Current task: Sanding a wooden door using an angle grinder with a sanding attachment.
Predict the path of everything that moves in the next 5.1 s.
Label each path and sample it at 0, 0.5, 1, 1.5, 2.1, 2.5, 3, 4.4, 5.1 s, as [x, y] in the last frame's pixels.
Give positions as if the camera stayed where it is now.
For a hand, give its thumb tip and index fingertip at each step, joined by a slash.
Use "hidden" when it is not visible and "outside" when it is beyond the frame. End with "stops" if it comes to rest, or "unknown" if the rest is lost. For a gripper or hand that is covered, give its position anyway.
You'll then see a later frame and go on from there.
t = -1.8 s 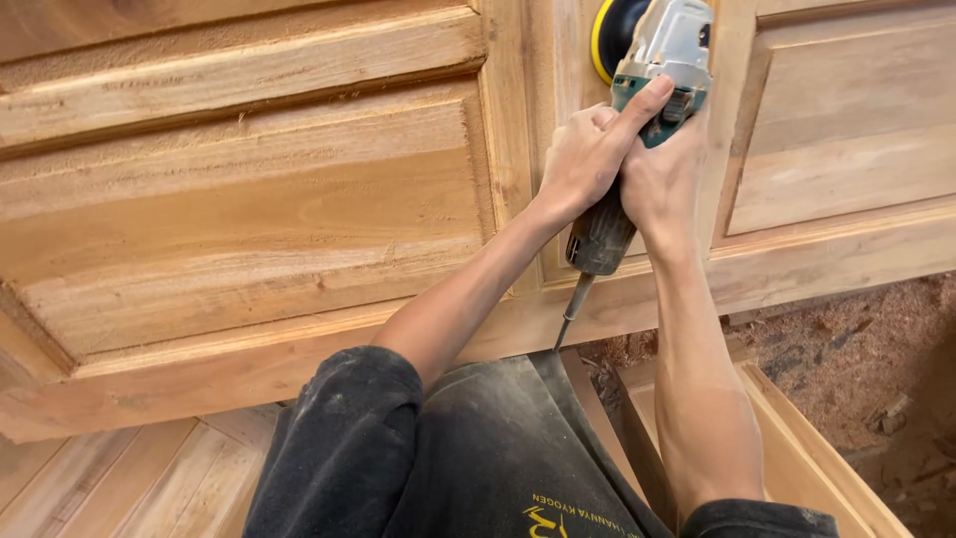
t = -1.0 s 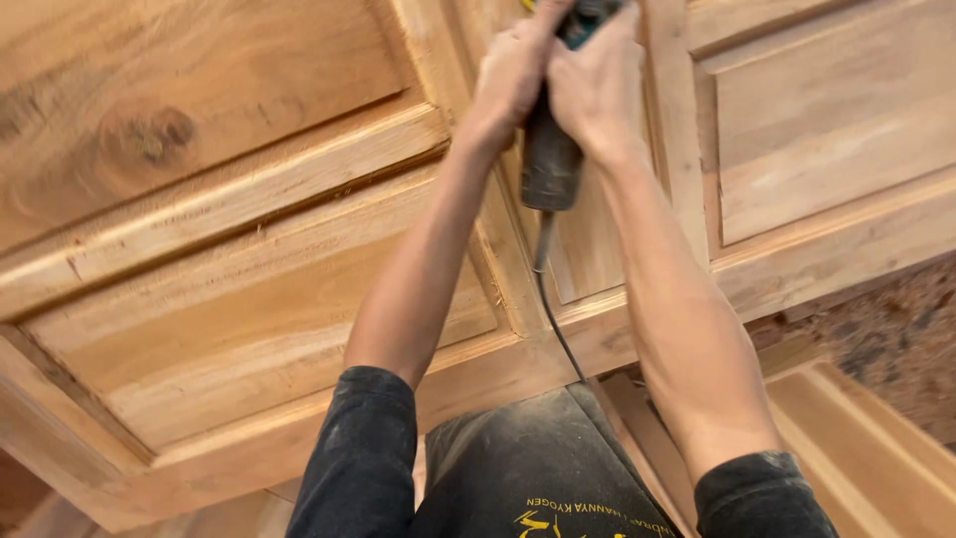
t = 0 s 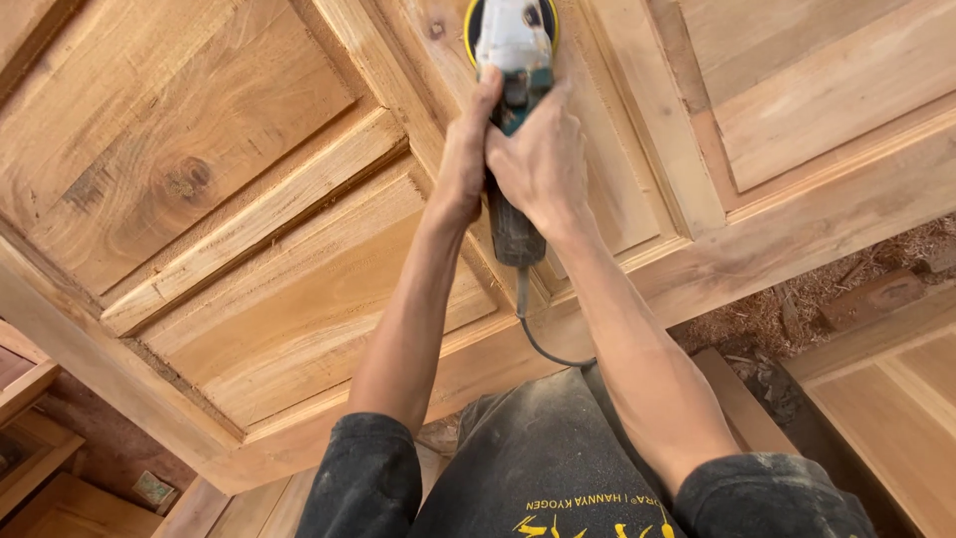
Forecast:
teal angle grinder with yellow sanding pad: [514, 117] [576, 211] [567, 143] [577, 220] [655, 293] [624, 315] [637, 318] outside outside
left hand: [495, 85]/[534, 104] [576, 186]/[584, 201] [564, 95]/[590, 121] [581, 204]/[588, 211] [668, 286]/[641, 280] [634, 300]/[634, 303] [650, 299]/[642, 311] outside outside
right hand: [480, 100]/[550, 74] [551, 204]/[591, 190] [522, 146]/[573, 113] [527, 222]/[578, 190] [606, 278]/[659, 259] [586, 305]/[635, 278] [601, 303]/[650, 280] outside outside

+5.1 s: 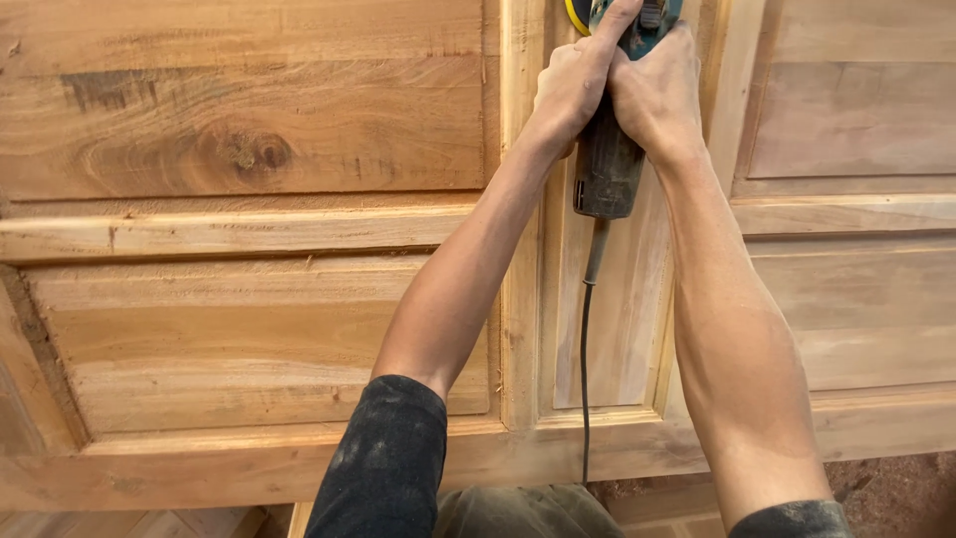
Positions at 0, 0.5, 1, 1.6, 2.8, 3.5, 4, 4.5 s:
teal angle grinder with yellow sanding pad: [630, 45] [682, 39] [693, 87] [676, 49] [609, 134] [596, 40] [611, 146] [588, 306]
left hand: [634, 9]/[636, 76] outside/[687, 72] [716, 47]/[687, 124] [715, 13]/[675, 44] [628, 105]/[625, 148] outside/[594, 64] [601, 110]/[617, 175] [603, 288]/[586, 268]
right hand: [594, 37]/[624, 57] [648, 31]/[669, 51] [663, 63]/[667, 73] [640, 30]/[675, 52] [578, 130]/[612, 112] [570, 27]/[591, 22] [578, 123]/[607, 117] [551, 293]/[580, 299]

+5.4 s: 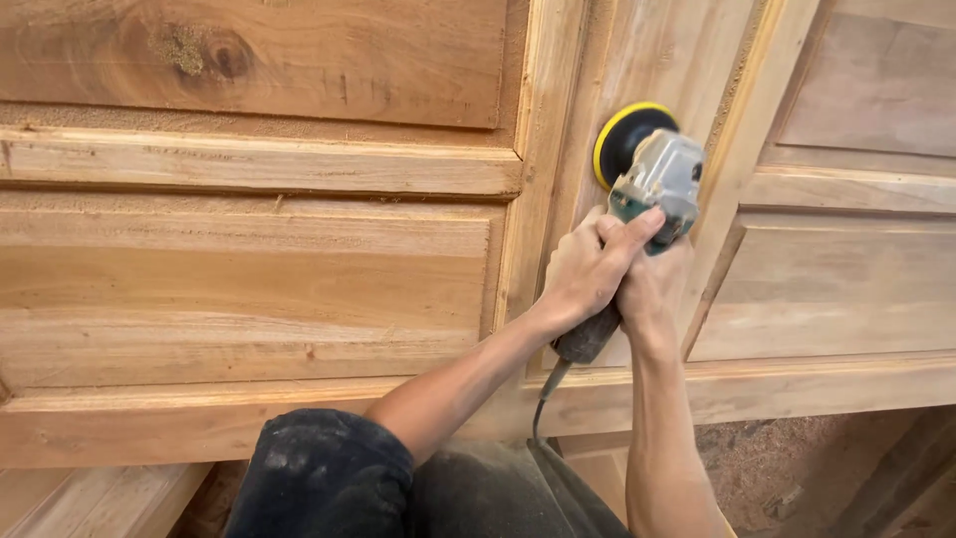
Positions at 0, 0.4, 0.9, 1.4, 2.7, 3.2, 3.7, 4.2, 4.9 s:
teal angle grinder with yellow sanding pad: [642, 233] [687, 194] [657, 150] [638, 207] [653, 188] [648, 177] [670, 79] outside outside
left hand: [653, 224]/[643, 237] [704, 166]/[674, 204] [712, 128]/[683, 166] [669, 187]/[639, 207] [682, 172]/[646, 199] [668, 161]/[635, 191] [683, 43]/[672, 104] outside outside
right hand: [604, 207]/[618, 230] [649, 165]/[664, 187] [628, 123]/[634, 151] [608, 191]/[611, 202] [623, 164]/[633, 191] [607, 147]/[614, 180] [631, 64]/[631, 81] outside outside

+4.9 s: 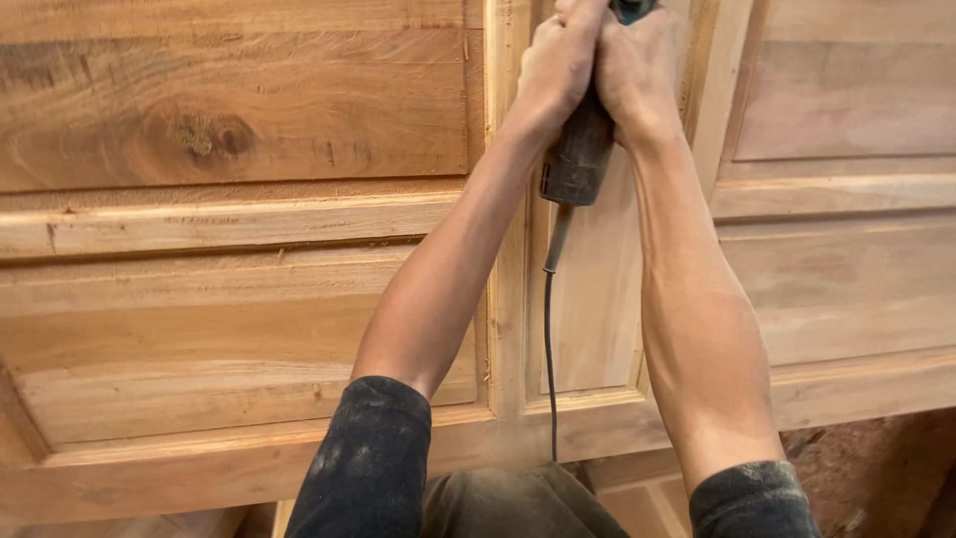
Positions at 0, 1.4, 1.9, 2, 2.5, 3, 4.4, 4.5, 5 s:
teal angle grinder with yellow sanding pad: [615, 27] [753, 146] [590, 273] [580, 291] [549, 368] [540, 373] [569, 197] [575, 164] [569, 189]
left hand: outside/[622, 60] [824, 172]/[756, 170] [641, 305]/[607, 292] [629, 321]/[597, 302] [566, 361]/[548, 339] [550, 365]/[535, 344] [568, 180]/[562, 218] [573, 142]/[565, 202] [576, 165]/[568, 191]
right hand: [574, 0]/[580, 32] [754, 123]/[736, 142] [569, 259]/[585, 254] [556, 273]/[585, 268] [535, 357]/[545, 345] [512, 359]/[525, 353] [551, 187]/[550, 205] [560, 154]/[558, 178] [545, 173]/[551, 198]

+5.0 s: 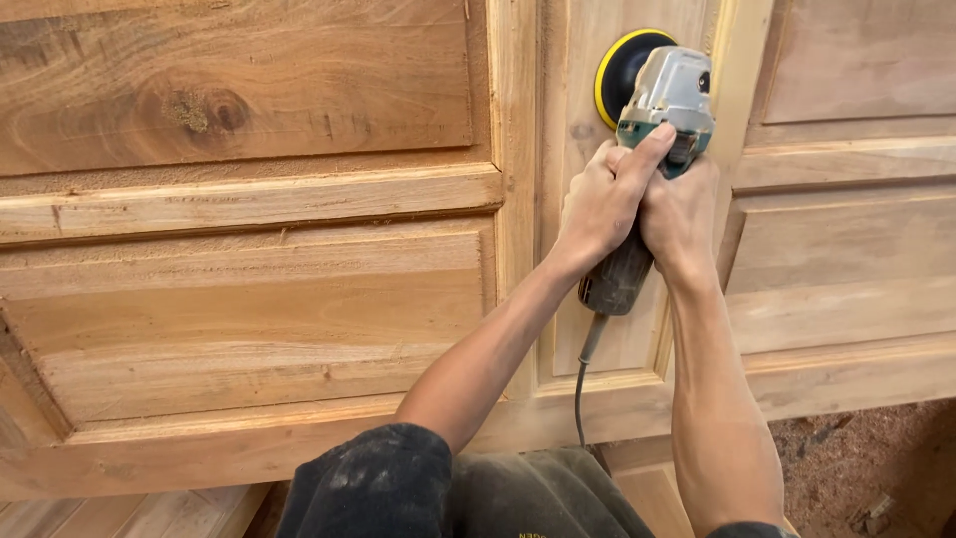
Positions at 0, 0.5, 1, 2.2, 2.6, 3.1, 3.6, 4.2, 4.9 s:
teal angle grinder with yellow sanding pad: [656, 158] [650, 107] [673, 109] [661, 179] outside outside [505, 277] [607, 368] [694, 463]
left hand: [673, 129]/[650, 162] [659, 80]/[669, 136] [680, 82]/[668, 144] [718, 170]/[657, 183] outside outside [511, 284]/[515, 250] [616, 475]/[600, 416] outside/[681, 489]
right hand: [628, 142]/[632, 170] [627, 92]/[634, 113] [644, 91]/[646, 113] [640, 164]/[628, 158] outside outside [486, 292]/[518, 261] [561, 371]/[596, 346] [697, 456]/[708, 402]

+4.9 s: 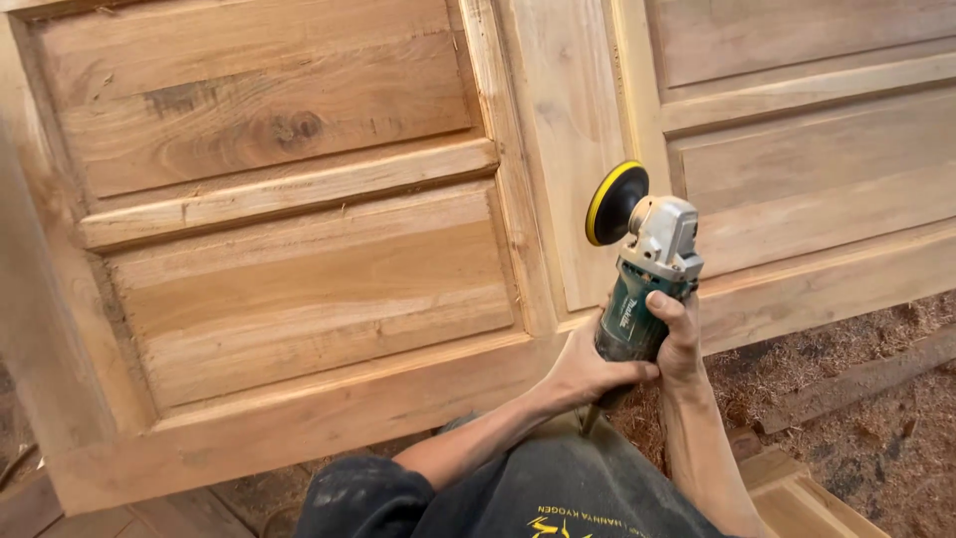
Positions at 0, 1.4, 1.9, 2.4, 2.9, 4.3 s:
teal angle grinder with yellow sanding pad: [645, 293] [654, 289] [646, 276] [594, 274] [581, 159] outside
left hand: [673, 373]/[651, 330] [674, 372]/[657, 337] [670, 348]/[655, 322] [602, 275]/[595, 294] [584, 140]/[588, 185] outside
right hand: [644, 284]/[641, 249] [681, 293]/[654, 268] [675, 264]/[638, 259] [566, 279]/[597, 265] [554, 159]/[570, 163] outside

